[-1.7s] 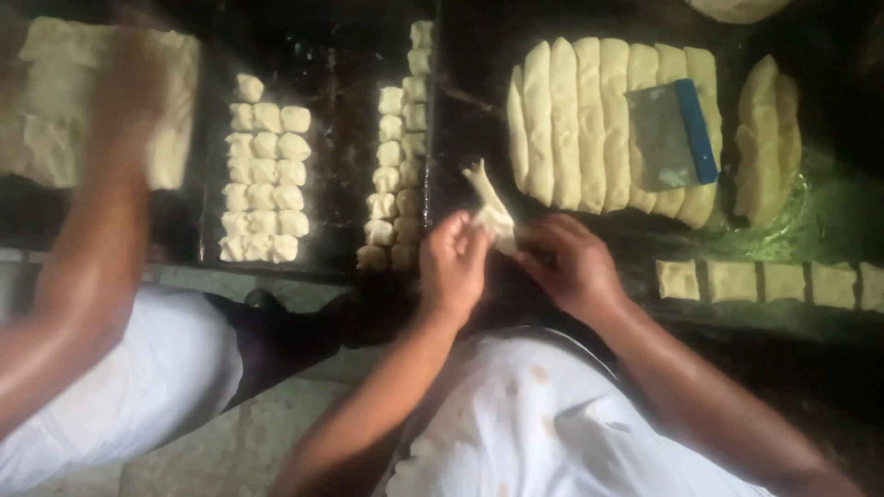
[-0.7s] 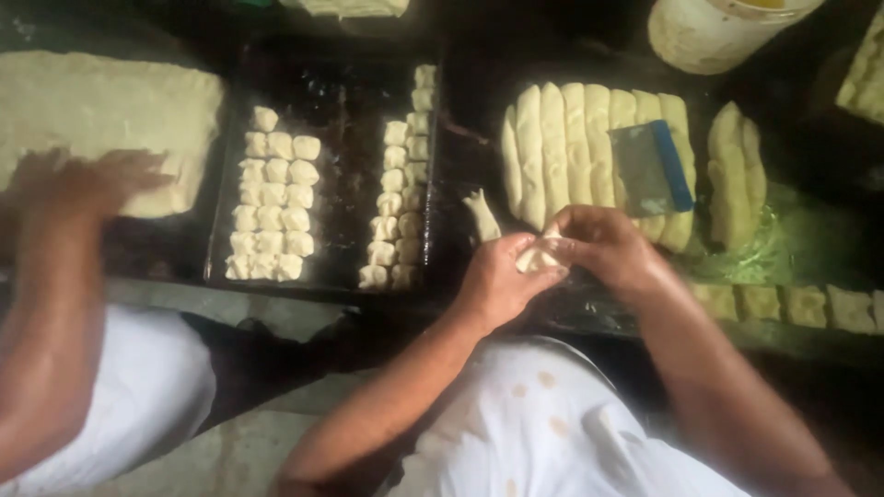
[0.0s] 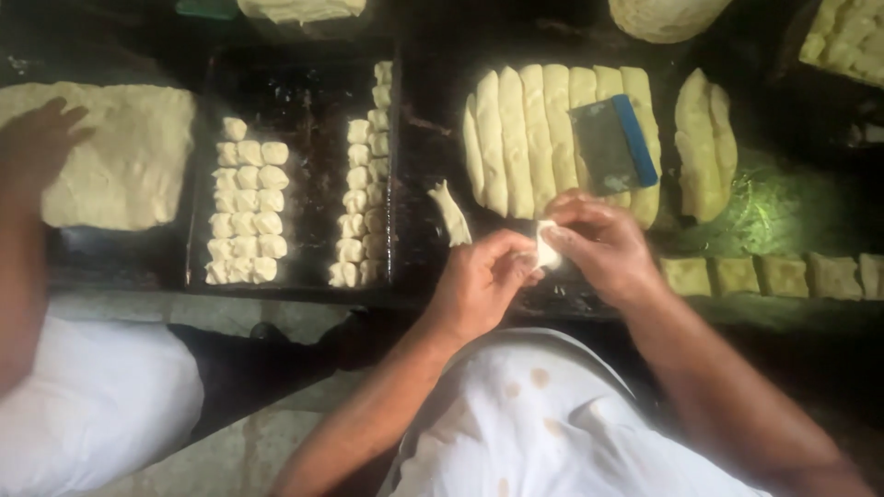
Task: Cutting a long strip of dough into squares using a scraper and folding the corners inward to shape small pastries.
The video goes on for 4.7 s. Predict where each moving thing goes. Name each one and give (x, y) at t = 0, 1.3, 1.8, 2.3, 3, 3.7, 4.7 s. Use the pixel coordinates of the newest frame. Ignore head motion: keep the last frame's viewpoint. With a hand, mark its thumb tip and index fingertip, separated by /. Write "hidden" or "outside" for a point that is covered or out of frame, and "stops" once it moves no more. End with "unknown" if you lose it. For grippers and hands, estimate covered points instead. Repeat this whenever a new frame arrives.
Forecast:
square dough piece: (548, 244) (380, 225) (373, 96) (358, 107) stops
square dough piece: (685, 276) hidden hidden hidden (633, 287) (442, 174) (519, 258)
left hand: (524, 253)/(529, 249) (386, 265)/(361, 216) (322, 267)/(322, 253) (328, 255)/(328, 251) (487, 267)/(487, 257) (454, 182)/(450, 179) (511, 240)/(533, 239)
right hand: (542, 248)/(545, 238) (397, 212)/(393, 203) (397, 84)/(405, 84) (389, 86)/(390, 81) (646, 299)/(650, 281) (474, 240)/(465, 229) (533, 270)/(531, 243)

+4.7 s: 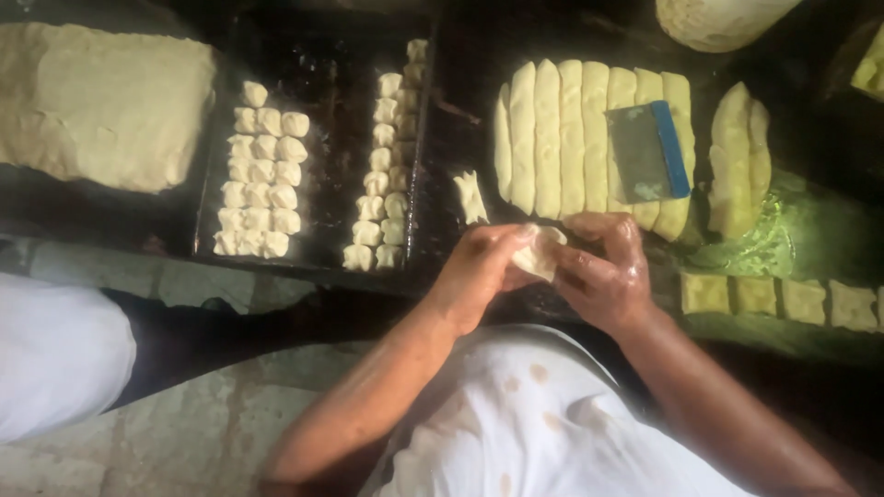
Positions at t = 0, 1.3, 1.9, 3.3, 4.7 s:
square dough piece: (539, 253) (494, 254) (398, 57) (380, 73) (380, 73)
square dough piece: (704, 293) (704, 293) (704, 293) (704, 293) (492, 259)
left hand: (527, 235)/(549, 236) (486, 252)/(497, 246) (353, 253)/(350, 230) (382, 258)/(385, 248) (479, 256)/(486, 241)
right hand: (546, 267)/(548, 239) (491, 249)/(498, 239) (408, 49)/(406, 41) (616, 130)/(626, 123) (503, 276)/(501, 258)

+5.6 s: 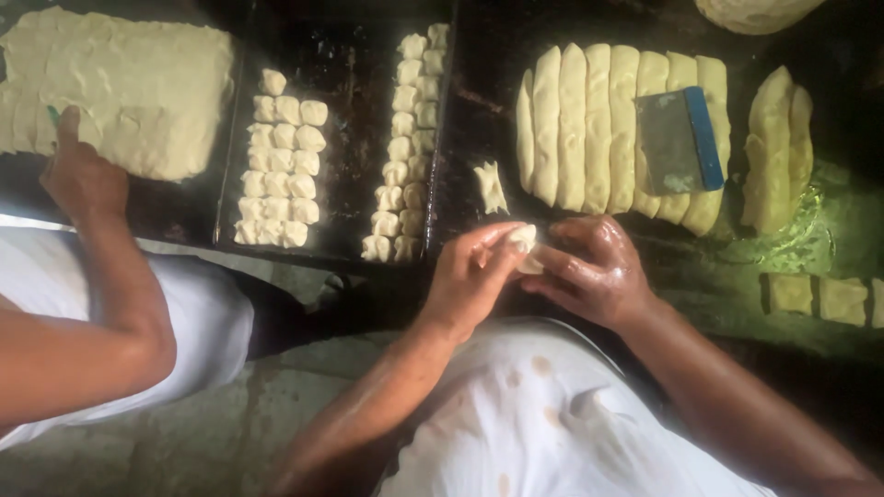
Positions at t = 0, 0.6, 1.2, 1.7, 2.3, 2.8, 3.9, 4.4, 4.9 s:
square dough piece: (525, 247) (506, 264) (492, 263) (421, 30) (414, 21) stops
square dough piece: (789, 293) (789, 293) (789, 293) (789, 293) (789, 293) (789, 293) (504, 220) (527, 222) (565, 244)
small torn dough strip: (490, 188) (490, 188) (490, 188) (490, 188) (490, 188) (490, 188) hidden (535, 283) (492, 238)
left hand: (521, 246)/(529, 227) (501, 259)/(481, 213) (375, 267)/(372, 243) (329, 269)/(324, 248) (353, 252)/(348, 235) (499, 246)/(506, 229) (481, 232)/(480, 218) (517, 222)/(525, 214) (569, 263)/(565, 259)
right hand: (532, 281)/(539, 250) (524, 266)/(515, 246) (504, 256)/(508, 244) (442, 24)/(441, 6) outside (857, 273)/(858, 248) (525, 262)/(520, 255) (562, 294)/(547, 282) (571, 253)/(575, 235)

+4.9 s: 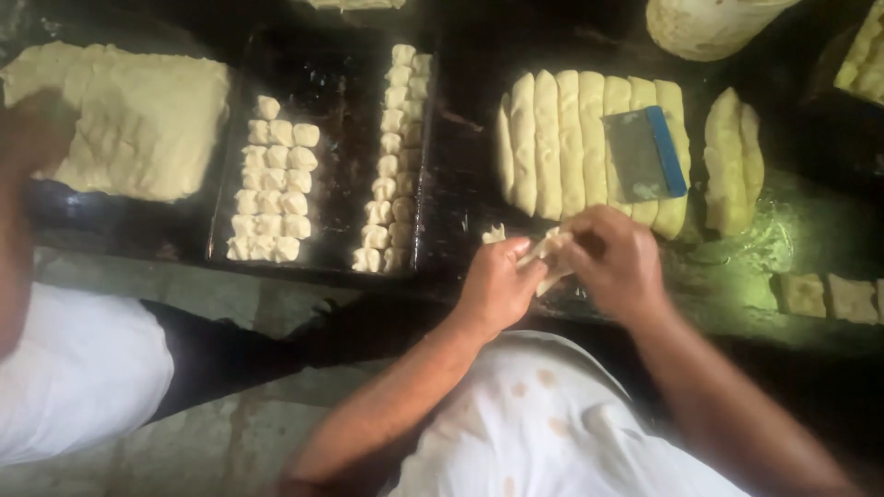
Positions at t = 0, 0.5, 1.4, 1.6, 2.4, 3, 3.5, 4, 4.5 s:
square dough piece: (550, 253) (524, 267) (539, 258) (531, 251) (504, 256) (509, 263) (399, 280) (359, 284) (326, 265)
left hand: (552, 264)/(548, 261) (521, 259)/(527, 241) (523, 275)/(509, 271) (527, 276)/(519, 240) (501, 264)/(503, 263) (320, 277)/(306, 240) (311, 271)/(302, 249) (350, 281)/(357, 273) (347, 268)/(356, 237)
right hand: (554, 255)/(556, 238) (561, 272)/(564, 260) (557, 249)/(551, 237) (529, 249)/(533, 235) (503, 264)/(488, 243) (477, 267)/(485, 251) (380, 278)/(385, 256) (495, 214)/(493, 199) (854, 278)/(851, 270)

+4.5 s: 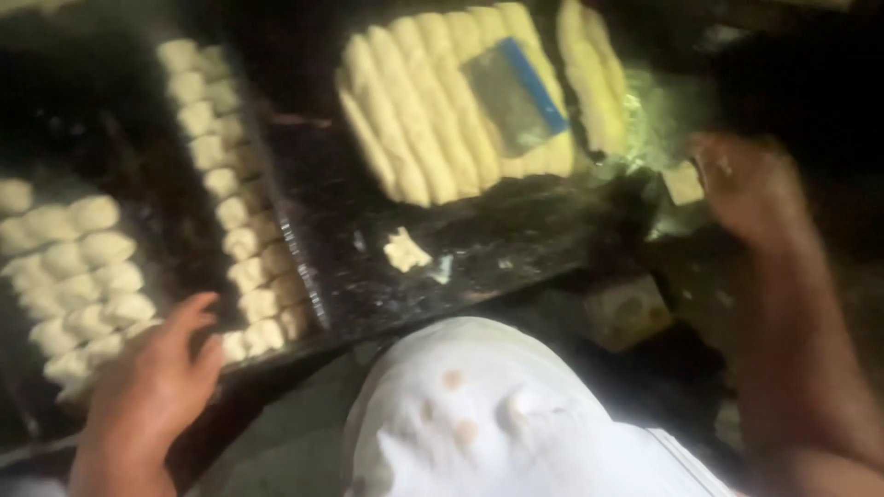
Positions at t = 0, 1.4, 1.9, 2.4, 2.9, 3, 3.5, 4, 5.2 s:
square dough piece: (682, 182) (411, 268) (428, 260) (428, 269) (395, 279) (413, 285) (456, 254) (436, 254) (138, 386)
left hand: (231, 343)/(228, 301) (403, 283)/(407, 264) (421, 297)/(391, 270) (435, 290)/(422, 251) (397, 284)/(401, 260) (410, 292)/(417, 276) (322, 301)/(306, 259) (106, 424)/(90, 403) (191, 372)/(199, 344)
right hand: (710, 159)/(705, 151) (429, 299)/(425, 287) (448, 250)/(439, 239) (425, 267)/(429, 245) (421, 284)/(423, 282) (416, 276)/(396, 259) (474, 239)/(467, 229) (456, 237)/(446, 226) (559, 222)/(548, 203)

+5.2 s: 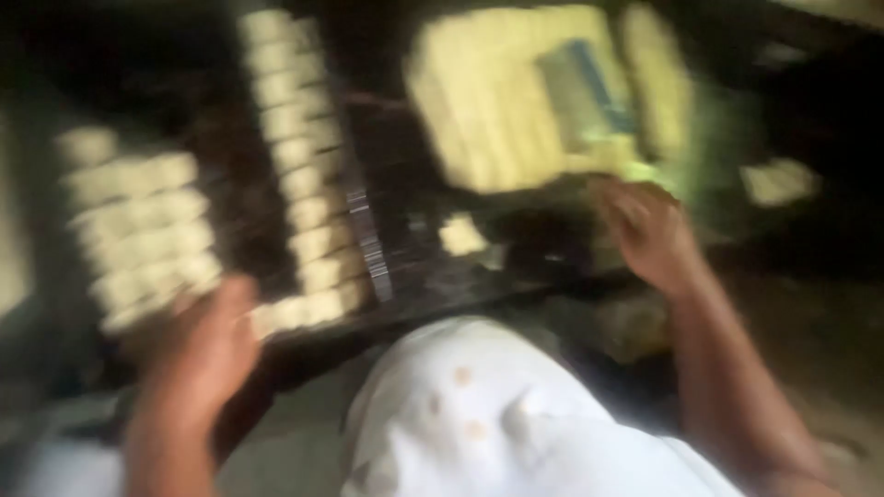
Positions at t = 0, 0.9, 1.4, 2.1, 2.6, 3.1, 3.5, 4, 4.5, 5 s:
square dough piece: (767, 184) (583, 242) (523, 265) (506, 265) (394, 224) (392, 209) (458, 223) (480, 248) (487, 254) (280, 301)
left hand: (253, 316)/(261, 291) (588, 271)/(563, 208) (511, 251)/(517, 245) (506, 271)/(511, 252) (412, 229)/(396, 202) (404, 209)/(387, 188) (458, 238)/(462, 208) (476, 241)/(458, 209) (299, 293)/(274, 254) (201, 342)/(170, 318)
right hand: (613, 210)/(605, 190) (592, 244)/(580, 218) (530, 280)/(529, 261) (530, 254)/(524, 251) (480, 253)/(480, 232) (468, 271)/(465, 264) (489, 253)/(482, 231) (493, 240)/(475, 213) (494, 257)/(489, 227) (304, 287)/(300, 266)

